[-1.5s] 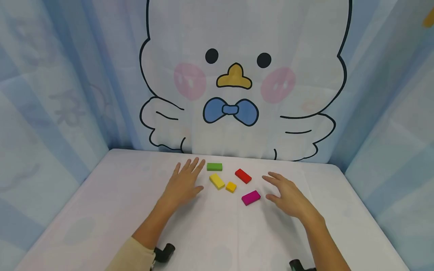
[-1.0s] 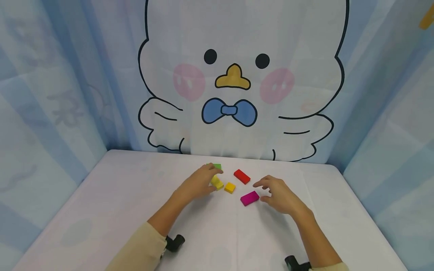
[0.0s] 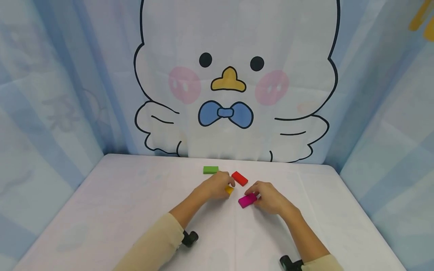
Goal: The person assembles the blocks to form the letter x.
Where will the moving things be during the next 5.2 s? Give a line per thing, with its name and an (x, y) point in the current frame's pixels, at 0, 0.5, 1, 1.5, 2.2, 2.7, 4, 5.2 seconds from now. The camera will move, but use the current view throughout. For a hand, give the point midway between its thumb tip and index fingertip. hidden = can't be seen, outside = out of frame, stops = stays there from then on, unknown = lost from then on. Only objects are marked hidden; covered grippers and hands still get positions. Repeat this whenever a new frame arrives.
small orange-yellow square block: (229, 190) (230, 190) (229, 191) (227, 202) stops
left hand: (233, 191) (234, 191) (233, 193) (232, 204) (233, 209) (233, 208) (231, 207) (223, 221)

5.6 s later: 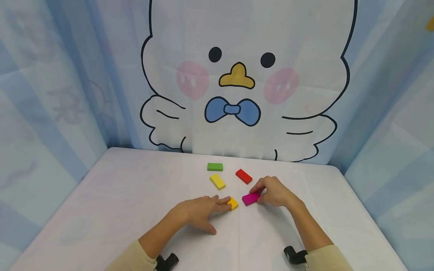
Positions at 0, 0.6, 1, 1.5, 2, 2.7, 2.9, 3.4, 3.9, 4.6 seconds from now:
magenta rectangular block: (252, 199) (253, 202) (252, 209) (247, 214) (247, 216) (245, 216) (243, 217) stops
right hand: (255, 196) (256, 200) (256, 209) (251, 215) (249, 216) (246, 218) (244, 217) (244, 216) (243, 216) (243, 211)

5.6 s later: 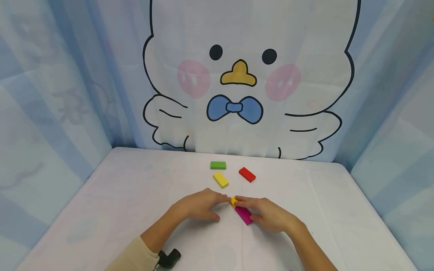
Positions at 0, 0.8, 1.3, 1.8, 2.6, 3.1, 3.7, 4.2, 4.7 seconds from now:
yellow rectangular block: (221, 180) (221, 180) (221, 180) (221, 180) (222, 181) (222, 182) (221, 183) (220, 185) (218, 190)
left hand: (227, 210) (219, 191) (218, 178) (223, 180) (227, 184) (227, 184) (227, 185) (225, 186) (223, 189)

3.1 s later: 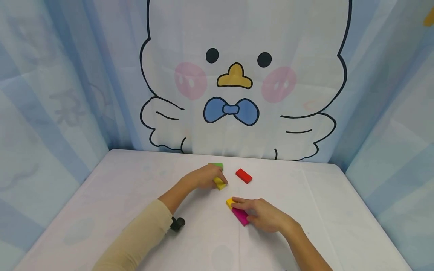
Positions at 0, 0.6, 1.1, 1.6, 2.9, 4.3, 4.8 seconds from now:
yellow rectangular block: (219, 183) (218, 184) (216, 187) (215, 191) (216, 202) (219, 209) (221, 210)
left hand: (224, 185) (223, 186) (222, 188) (220, 190) (220, 201) (220, 208) (222, 210)

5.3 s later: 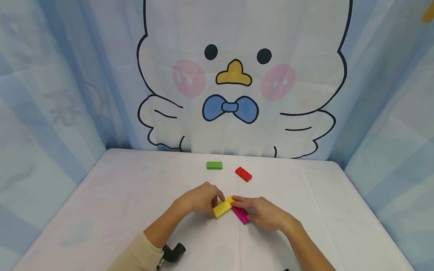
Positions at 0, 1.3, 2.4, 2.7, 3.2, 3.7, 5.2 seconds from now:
red rectangular block: (243, 174) (243, 174) (243, 174) (242, 173) (242, 173) (244, 175) (246, 184)
right hand: (240, 209) (250, 199) (247, 172) (244, 173) (244, 173) (245, 174) (248, 182)

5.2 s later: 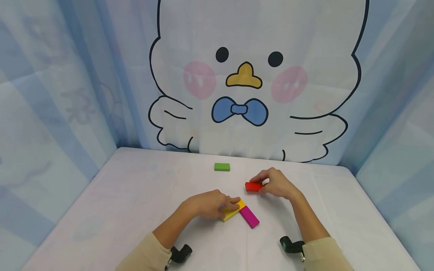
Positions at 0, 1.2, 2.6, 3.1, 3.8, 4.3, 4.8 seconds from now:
red rectangular block: (254, 187) (251, 192) (250, 198) stops
right hand: (255, 185) (253, 190) (251, 195) (251, 196) (250, 196) (250, 193) (252, 198)

